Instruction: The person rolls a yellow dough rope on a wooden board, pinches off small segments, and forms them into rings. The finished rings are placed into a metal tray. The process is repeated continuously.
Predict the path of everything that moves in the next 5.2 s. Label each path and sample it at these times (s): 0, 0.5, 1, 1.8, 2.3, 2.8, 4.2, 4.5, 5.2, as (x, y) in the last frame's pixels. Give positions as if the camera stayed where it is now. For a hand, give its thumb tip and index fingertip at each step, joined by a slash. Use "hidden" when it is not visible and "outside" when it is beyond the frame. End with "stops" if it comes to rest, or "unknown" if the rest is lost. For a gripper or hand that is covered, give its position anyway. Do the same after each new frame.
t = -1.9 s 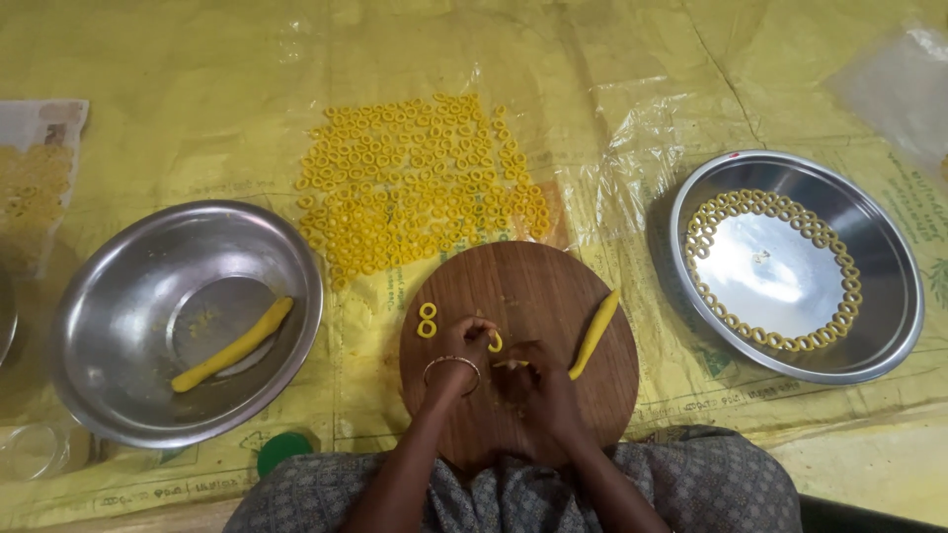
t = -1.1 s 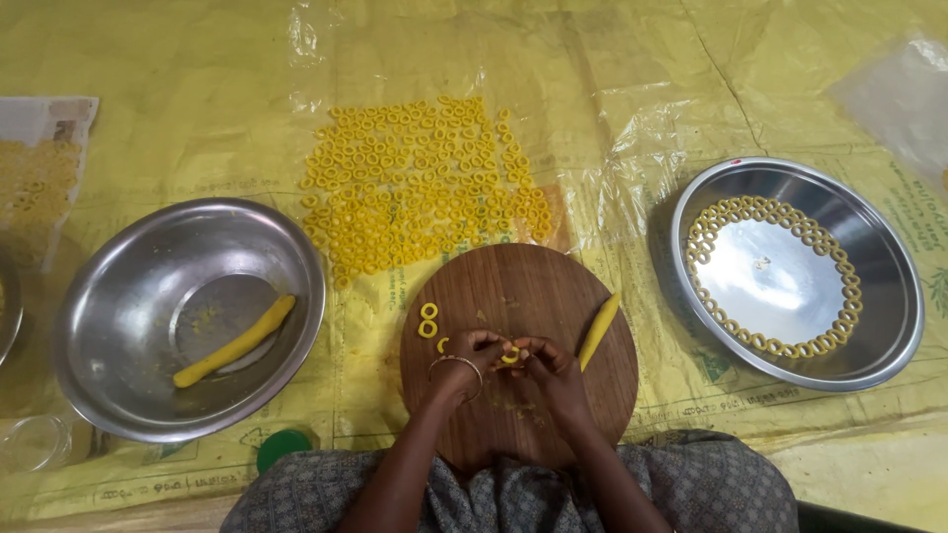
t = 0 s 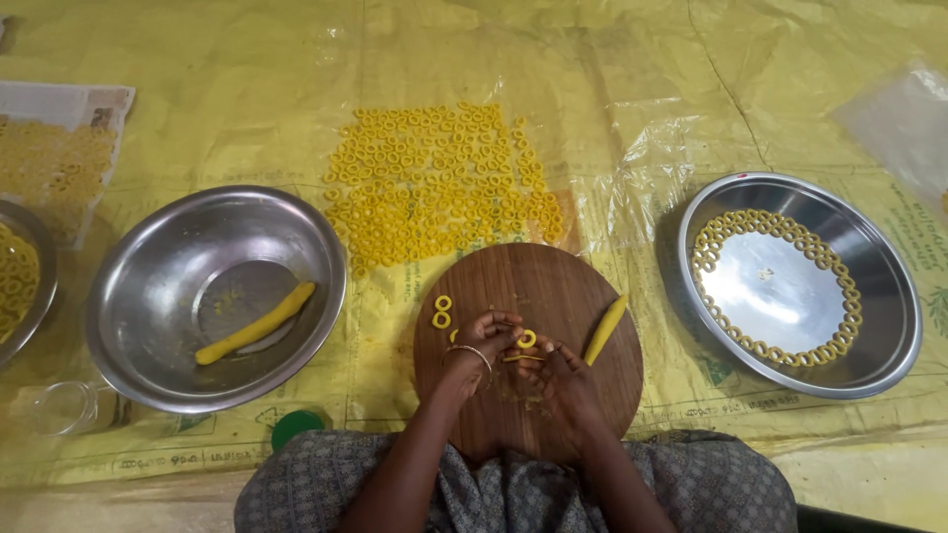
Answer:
tapered yellow dough rope: (603, 333) (603, 333) (603, 333) (603, 333) (586, 348) (591, 356) (560, 327) (564, 353) (563, 345)
small yellow dough ring: (526, 339) (525, 335) (480, 291) (447, 291) stops
left hand: (520, 329)/(519, 321) (519, 325)/(518, 317) (436, 261)/(431, 255) (383, 255)/(393, 250) (418, 261)/(426, 260) (507, 367)/(516, 351) (462, 340)/(455, 327) (462, 335)/(455, 321) (473, 345)/(464, 333)
right hand: (550, 345)/(534, 342) (541, 338)/(528, 335) (492, 291)/(490, 295) (462, 289)/(462, 282) (573, 336)/(562, 318) (607, 365)/(589, 338) (492, 360)/(490, 319) (504, 404)/(500, 362) (495, 369)/(496, 329)

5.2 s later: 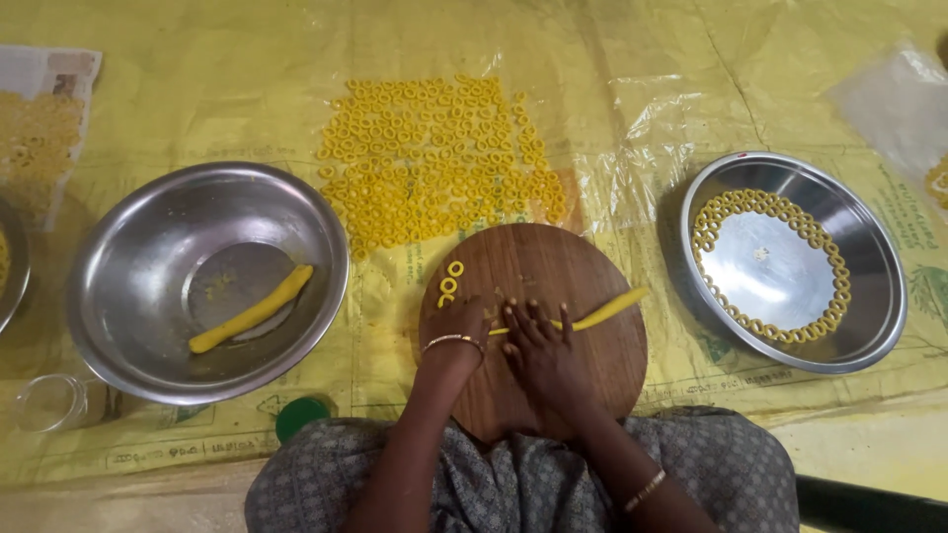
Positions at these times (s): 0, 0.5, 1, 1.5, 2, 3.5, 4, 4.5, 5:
tapered yellow dough rope: (575, 324) (583, 324) (587, 324) (590, 326) (590, 325) (603, 309) stops
left hand: (487, 324)/(478, 312) (492, 327)/(482, 317) (494, 330)/(485, 318) (495, 328)/(485, 322) (491, 329)/(484, 319) (525, 333)/(519, 330) (524, 325)/(518, 327) stops
right hand: (508, 348)/(510, 309) (516, 348)/(520, 310) (519, 341)/(525, 303) (525, 337)/(533, 300) (528, 339)/(538, 301) (567, 344)/(558, 331) (532, 353)/(532, 346) (549, 335)/(541, 326) (543, 336)/(536, 330)

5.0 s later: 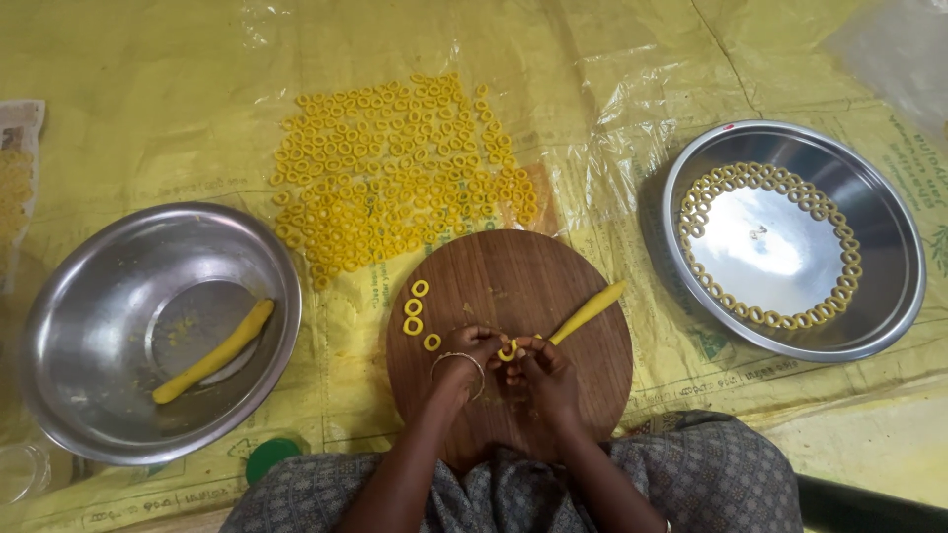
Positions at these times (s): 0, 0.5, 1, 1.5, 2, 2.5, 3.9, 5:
small yellow dough ring: (507, 351) (506, 354) (504, 346) (501, 337) (498, 328) (506, 337) stops
left hand: (505, 337)/(502, 340) (506, 341)/(503, 342) (503, 350)/(494, 339) (480, 328)/(473, 317) (497, 317)/(498, 315) (504, 323)/(502, 321) (505, 324)/(503, 318) (510, 334)/(506, 323)
right hand: (521, 352)/(515, 344) (526, 357)/(520, 347) (510, 362)/(503, 340) (502, 353)/(497, 339) (518, 333)/(515, 322) (521, 332)/(518, 325) (524, 331)/(520, 325) (516, 335)/(516, 327)

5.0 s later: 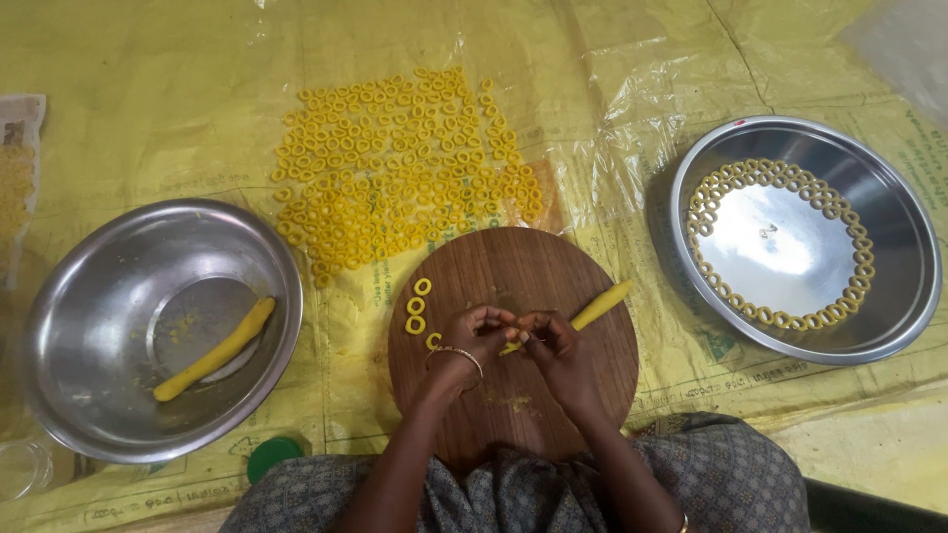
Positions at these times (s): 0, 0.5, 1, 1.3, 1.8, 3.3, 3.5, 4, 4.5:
round steel tray with dough rings: (806, 238) (806, 238) (797, 237) (762, 262) (738, 282) stops
small yellow dough ring: (515, 332) (516, 327) (517, 324) (516, 323) (522, 321) (649, 265) (645, 263) stops
left hand: (516, 332)/(512, 321) (513, 324)/(512, 319) (517, 325)/(514, 316) (512, 320)/(514, 314) (513, 316)/(514, 309) (500, 318)/(500, 310) stops
right hand: (522, 333)/(521, 325) (706, 288)/(703, 278) (706, 297)/(710, 296) (664, 317)/(670, 315) (603, 308)/(604, 297) (656, 260)/(657, 262) (656, 254)/(655, 258) (657, 259)/(659, 258) (652, 261)/(656, 256)

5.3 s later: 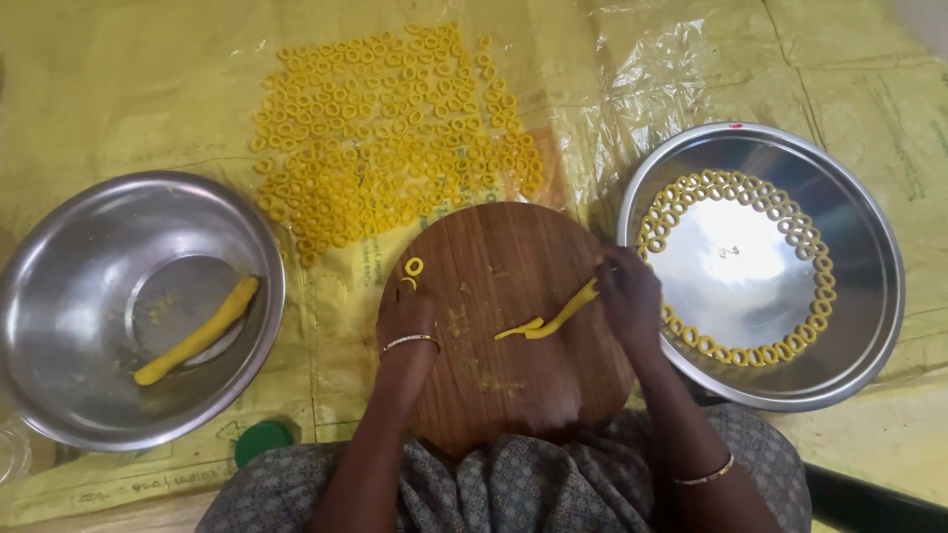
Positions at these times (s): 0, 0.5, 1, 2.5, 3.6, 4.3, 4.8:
small yellow dough ring: (459, 315) (482, 311) (612, 252) (660, 260) hidden hidden hidden
small yellow dough ring: (403, 305) (403, 305) (403, 305) (403, 305) (466, 306) (688, 259) (668, 271)
left hand: (428, 320)/(428, 302) (481, 308)/(473, 300) (492, 308)/(486, 296) (502, 305)/(496, 299) (459, 307)/(449, 301) (511, 312)/(503, 304) (516, 319)/(509, 309)
right hand: (602, 262)/(601, 255) (502, 318)/(495, 301) (623, 259)/(625, 252) (670, 261)/(669, 253) (549, 337)/(545, 317) (695, 266)/(695, 263) (671, 270)/(676, 268)

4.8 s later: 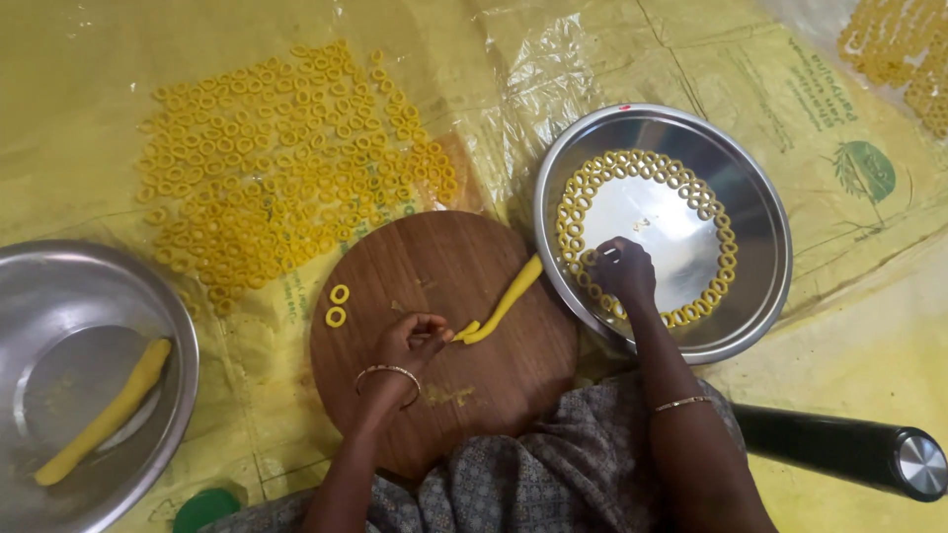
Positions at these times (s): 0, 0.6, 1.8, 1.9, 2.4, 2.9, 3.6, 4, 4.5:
small yellow dough ring: (335, 317) (335, 317) (438, 326) (439, 328) (442, 326) (445, 327) (443, 332) (521, 305) (603, 277)
left hand: (449, 334)/(443, 325) (447, 336)/(441, 327) (432, 329)/(422, 317) (433, 329)/(425, 319) (432, 332)/(428, 317) (434, 332)/(424, 313) (433, 334)/(424, 310) (423, 320)/(418, 304) (425, 327)/(424, 313)
right hand: (594, 255)/(599, 253) (598, 260)/(599, 255) (456, 329)/(449, 313) (454, 330)/(447, 316) (452, 330)/(445, 319) (449, 328)/(448, 319) (448, 339)/(446, 325) (590, 262)/(592, 249) (616, 275)/(612, 273)

